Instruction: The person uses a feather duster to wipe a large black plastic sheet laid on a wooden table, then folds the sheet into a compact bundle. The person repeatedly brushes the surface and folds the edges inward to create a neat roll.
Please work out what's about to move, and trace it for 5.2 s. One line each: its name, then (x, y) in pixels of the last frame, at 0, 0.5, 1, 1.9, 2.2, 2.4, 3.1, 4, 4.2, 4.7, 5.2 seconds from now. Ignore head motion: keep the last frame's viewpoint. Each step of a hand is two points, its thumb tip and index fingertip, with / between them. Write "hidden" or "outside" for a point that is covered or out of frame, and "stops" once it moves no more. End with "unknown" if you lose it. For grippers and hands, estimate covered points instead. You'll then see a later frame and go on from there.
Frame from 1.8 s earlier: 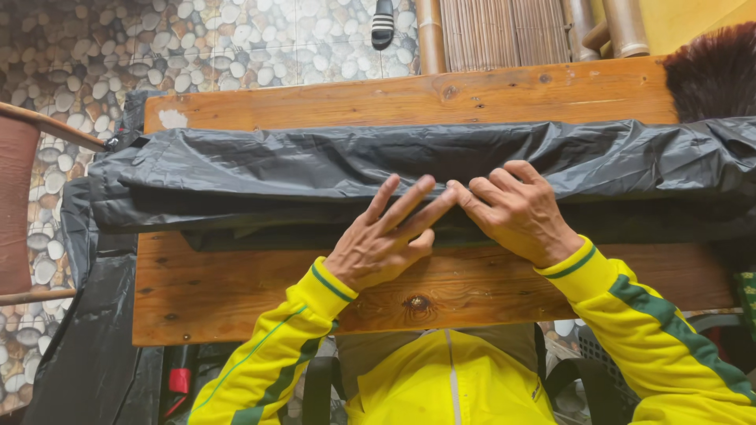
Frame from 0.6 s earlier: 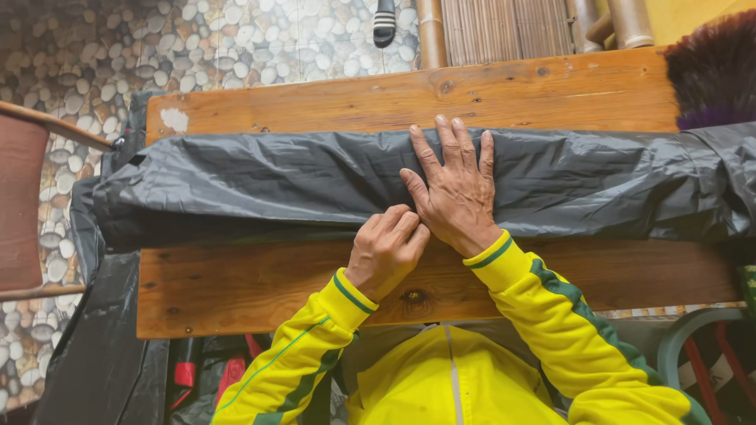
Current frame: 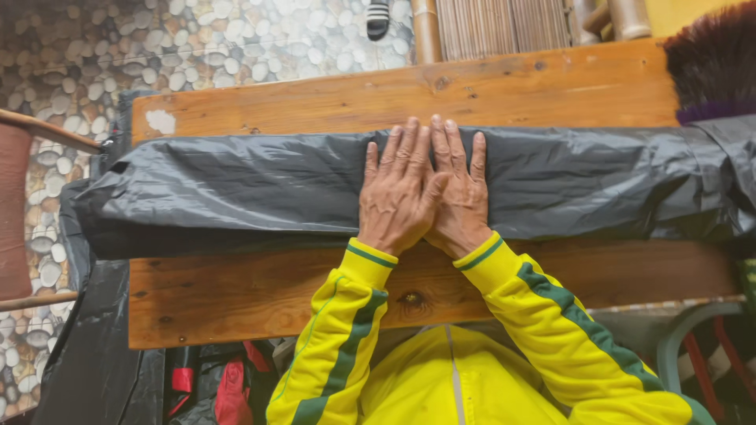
folded black plastic sheet: (431, 189) (439, 181) (412, 178) (410, 178) (410, 176) (410, 179) (402, 164) (375, 167) (391, 170) (437, 164) (419, 167)
left hand: (446, 172)/(424, 125) (465, 191)/(427, 127) (410, 192)/(390, 130) (449, 178)/(414, 115) (457, 179)/(417, 118) (505, 214)/(486, 118) (471, 220)/(464, 142) (477, 219)/(465, 139) (506, 215)/(495, 134) (543, 200)/(498, 98) (429, 220)/(376, 137)
right hand: (405, 180)/(417, 131) (481, 155)/(519, 109) (392, 175)/(417, 126) (434, 169)/(460, 115) (486, 149)/(523, 103) (490, 148)/(528, 101) (559, 141)/(595, 99) (481, 148)/(516, 99) (533, 136)/(574, 94) (499, 111)/(509, 74) (451, 131)/(480, 86)

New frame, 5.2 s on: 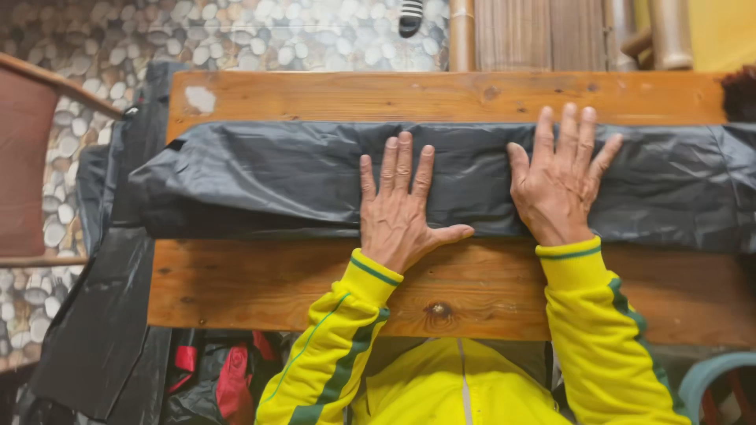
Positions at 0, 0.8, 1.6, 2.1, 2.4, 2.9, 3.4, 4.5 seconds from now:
folded black plastic sheet: (467, 183) (467, 184) (442, 182) (445, 183) (436, 186) (448, 185) (472, 180) (486, 182)
left hand: (470, 237)/(429, 148) (442, 239)/(410, 154) (395, 213)/(326, 154) (462, 201)/(408, 137) (422, 206)/(376, 135) (322, 191)/(220, 147) (462, 195)/(420, 125) (334, 171)/(274, 124)
right hand: (504, 151)/(541, 109) (416, 161)/(437, 120) (412, 168)/(432, 126) (476, 166)/(439, 112) (412, 173)/(431, 128) (408, 172)/(434, 127) (420, 175)/(443, 127) (313, 185)/(343, 133)

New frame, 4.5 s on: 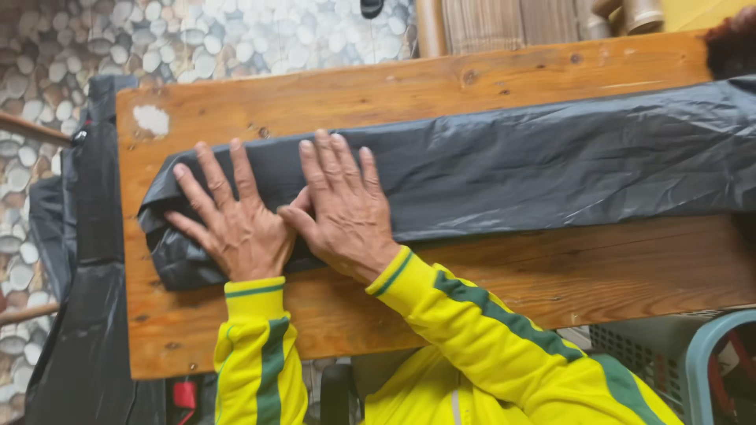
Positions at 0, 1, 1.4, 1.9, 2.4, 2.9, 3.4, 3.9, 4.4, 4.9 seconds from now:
folded black plastic sheet: (478, 175) (444, 183) (448, 178) (448, 182) (446, 185) (445, 169) (477, 174) (596, 170) (636, 146) (627, 134)
feather duster with green handle: (735, 53) (735, 53) (735, 53) (735, 53) (735, 53) (735, 53) (735, 53) (735, 53) outside outside
left hand: (310, 182)/(233, 139) (416, 162)/(400, 120) (424, 164)/(402, 118) (425, 168)/(402, 121) (427, 170)/(404, 121) (426, 161)/(401, 114) (520, 185)/(522, 127) (741, 231)/outside outside outside
right hand: (289, 203)/(314, 140) (412, 169)/(439, 117) (574, 124)/(624, 84) (458, 171)/(486, 110) (546, 124)/(603, 78) (567, 126)/(611, 76) (622, 112)/(672, 72) outside outside outside

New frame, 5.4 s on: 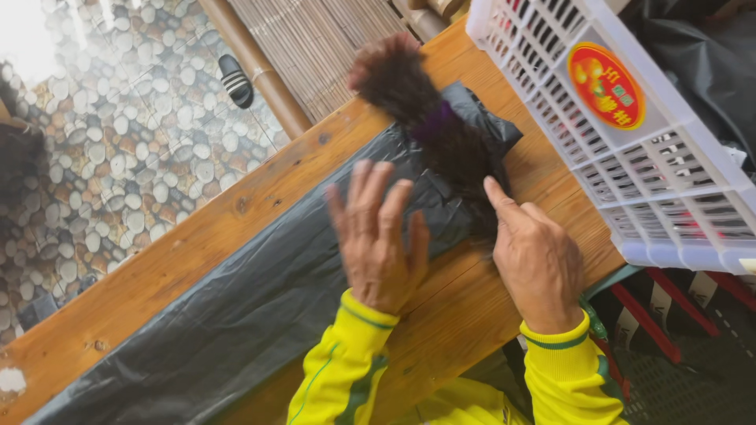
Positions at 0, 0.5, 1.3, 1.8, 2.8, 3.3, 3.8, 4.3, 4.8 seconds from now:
folded black plastic sheet: (242, 307) (212, 342) (192, 357) (224, 325) (212, 348) (212, 348) (210, 349) (222, 337) (219, 347)
feather duster with green handle: (449, 148) (399, 172) (394, 169) (434, 148) (255, 257) (275, 255) (279, 266) (278, 265) (255, 270)
left hand: (415, 215)/(404, 186) (339, 279)/(266, 248) (335, 297)/(258, 253) (336, 300)/(257, 245) (222, 328)/(180, 286) (272, 284)/(242, 267) (235, 352)/(184, 333) (273, 383)/(253, 360) (277, 379)/(234, 355)
right hand: (506, 213)/(489, 178) (442, 258)/(413, 226) (409, 273)/(402, 222) (443, 234)/(436, 194) (294, 344)/(258, 313) (215, 274)/(207, 237) (220, 291)/(226, 240) (224, 286)/(230, 242) (226, 284)/(233, 225)

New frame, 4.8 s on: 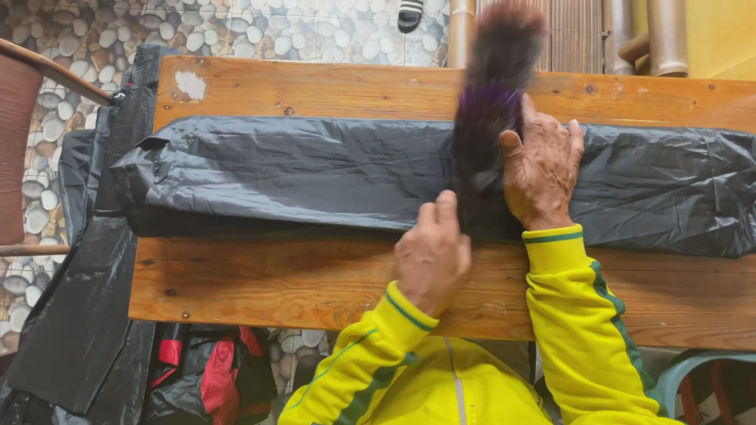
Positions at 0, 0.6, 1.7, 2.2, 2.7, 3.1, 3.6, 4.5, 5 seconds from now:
folded black plastic sheet: (446, 181) (436, 181) (388, 187) (389, 195) (387, 193) (385, 193) (417, 186) (386, 183) (417, 186)
feather duster with green handle: (484, 148) (368, 158) (236, 182) (232, 189) (249, 193) (207, 214) (344, 197) (131, 237) (357, 185)
left hand: (458, 241)/(448, 197) (361, 261)/(351, 213) (252, 278)/(259, 287) (285, 284)/(287, 304) (285, 279)/(282, 294) (280, 304)/(302, 270) (349, 297)/(364, 294) (190, 299)/(203, 317) (362, 268)/(357, 282)
right hand: (504, 135)/(524, 97) (404, 144)/(420, 99) (352, 171)/(364, 125) (350, 173)/(361, 128) (349, 174)/(362, 129) (353, 173)/(361, 129) (370, 183)/(376, 143) (352, 172)/(362, 128) (365, 196)/(367, 145)

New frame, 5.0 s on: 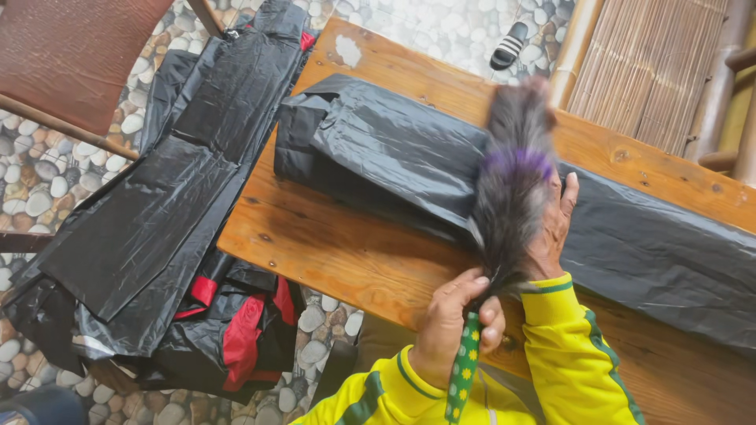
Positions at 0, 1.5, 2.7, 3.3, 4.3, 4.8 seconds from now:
folded black plastic sheet: (567, 222) (578, 219) (646, 243) (621, 236) (623, 232) (629, 230)
feather duster with green handle: (512, 201) (389, 155) (612, 170) (646, 219) (711, 244) (661, 244)
left hand: (484, 281)/(475, 292) (385, 241)/(388, 244) (561, 250)/(559, 235) (538, 275)/(548, 250) (568, 260)/(584, 252) (587, 253)/(603, 241)
right hand: (486, 211)/(511, 166) (495, 183)/(524, 148) (562, 178)/(582, 166) (640, 246)/(646, 211) (694, 288)/(682, 258) (670, 277)/(667, 295)

